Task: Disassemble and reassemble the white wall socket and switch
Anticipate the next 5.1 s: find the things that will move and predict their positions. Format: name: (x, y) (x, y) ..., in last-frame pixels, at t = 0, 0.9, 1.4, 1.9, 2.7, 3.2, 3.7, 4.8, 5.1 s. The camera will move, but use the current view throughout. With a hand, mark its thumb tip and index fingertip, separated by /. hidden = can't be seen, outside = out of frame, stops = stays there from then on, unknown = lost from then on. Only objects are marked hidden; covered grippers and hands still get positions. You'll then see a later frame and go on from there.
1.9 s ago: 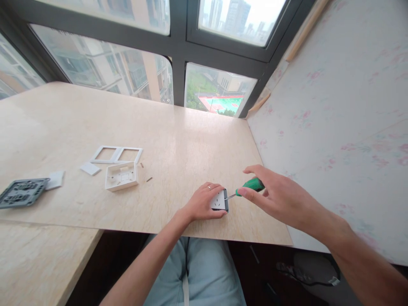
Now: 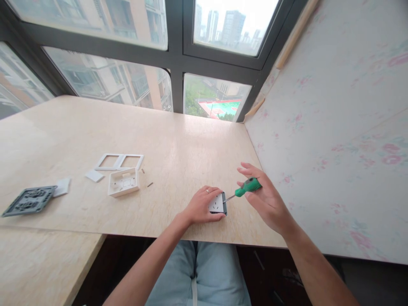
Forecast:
right hand: (246, 189)/(241, 174) (240, 184)/(243, 179) (239, 190)/(244, 174) (245, 190)/(247, 167) (234, 193)/(238, 175) (247, 191)/(245, 173) (239, 188)/(241, 173) (240, 192)/(235, 176) (240, 194)/(238, 187)

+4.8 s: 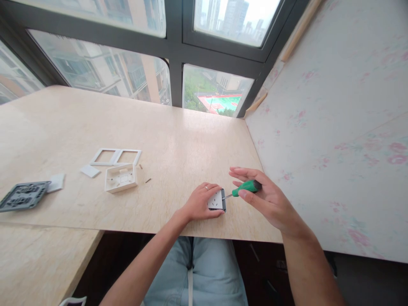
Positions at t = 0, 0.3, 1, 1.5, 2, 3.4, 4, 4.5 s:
green-handled screwdriver: (244, 189) (244, 190) (242, 186) (257, 189) (269, 211) (243, 195) (241, 189) (240, 190)
left hand: (224, 214)/(225, 189) (224, 214)/(225, 189) (224, 213)/(225, 189) (215, 196)/(214, 177) (211, 215)/(207, 184) (212, 211)/(208, 183) (209, 204)/(207, 182) (204, 196)/(209, 185)
right hand: (241, 190)/(235, 174) (241, 192)/(238, 185) (232, 185)/(238, 181) (259, 182)/(266, 175) (279, 201)/(285, 190) (249, 189)/(256, 181) (247, 186)/(254, 177) (244, 187)/(253, 179)

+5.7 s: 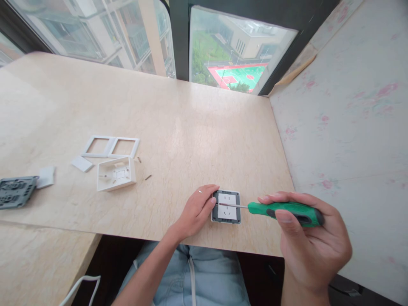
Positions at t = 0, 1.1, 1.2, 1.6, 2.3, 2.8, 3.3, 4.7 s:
green-handled screwdriver: (270, 210) (204, 206) (200, 202) (203, 197) (207, 194) (211, 194) (211, 193) (243, 207)
white wall socket with grey frame and back box: (226, 207) (234, 227) (229, 215) (225, 211) (225, 209) (226, 208) (226, 208) (229, 211)
left hand: (214, 199)/(221, 188) (223, 223)/(212, 203) (218, 217)/(208, 198) (216, 208)/(209, 186) (218, 207)/(211, 187) (224, 205)/(217, 188) (222, 204)/(217, 185) (263, 218)/(252, 188)
right hand: (276, 206)/(294, 197) (231, 229)/(235, 196) (230, 216)/(226, 202) (220, 202)/(218, 196) (220, 200)/(219, 196) (231, 198)/(227, 195) (233, 197)/(229, 195) (222, 226)/(233, 192)

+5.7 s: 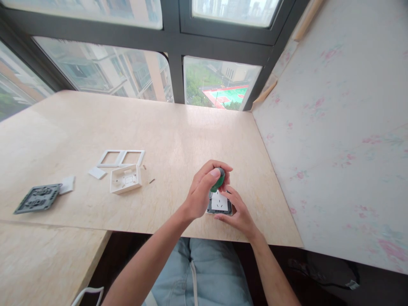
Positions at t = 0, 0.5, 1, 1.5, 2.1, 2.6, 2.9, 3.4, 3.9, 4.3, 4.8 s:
left hand: (221, 169)/(229, 173) (231, 172)/(221, 174) (216, 167)/(221, 162) (238, 180)/(227, 171) (233, 176)/(223, 168) (235, 177)/(219, 166) (219, 173)/(226, 175) (222, 173)/(228, 176) (235, 193)/(222, 178) (212, 175)/(227, 173) (213, 171)/(231, 174)

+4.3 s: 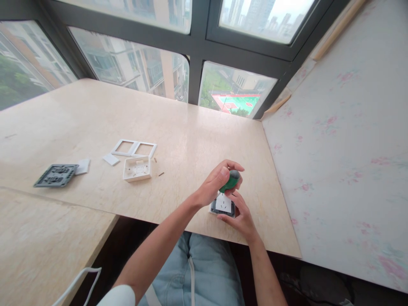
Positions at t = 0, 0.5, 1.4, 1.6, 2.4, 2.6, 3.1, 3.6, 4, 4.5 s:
green-handled screwdriver: (229, 183) (232, 180) (226, 176) (227, 171) (231, 180) (230, 177) (235, 184) (229, 178) (231, 178) (227, 172)
left hand: (230, 172)/(241, 174) (231, 169)/(244, 175) (224, 164)/(235, 168) (237, 177)/(226, 170) (232, 169)/(244, 183) (230, 171)/(243, 179) (248, 198)/(250, 183) (252, 192)/(227, 177) (247, 189)/(244, 175) (237, 182)/(230, 169)

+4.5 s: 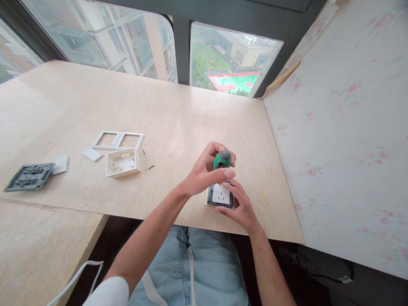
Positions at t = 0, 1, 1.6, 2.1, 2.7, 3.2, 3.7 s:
green-handled screwdriver: (221, 163) (228, 170) (226, 176) (185, 153) (188, 174) (195, 167) (194, 167)
white wall socket with grey frame and back box: (221, 195) (221, 195) (221, 196) (221, 193) (224, 188) stops
left hand: (233, 175)/(225, 159) (234, 174)/(233, 168) (227, 153)/(234, 185) (168, 127)/(192, 138) (194, 172)/(191, 156) (196, 170)/(197, 158) (194, 170)/(196, 158)
right hand: (217, 208)/(222, 185) (216, 208)/(221, 187) (216, 208)/(220, 187) (217, 208)/(222, 185) (221, 199)/(226, 183) stops

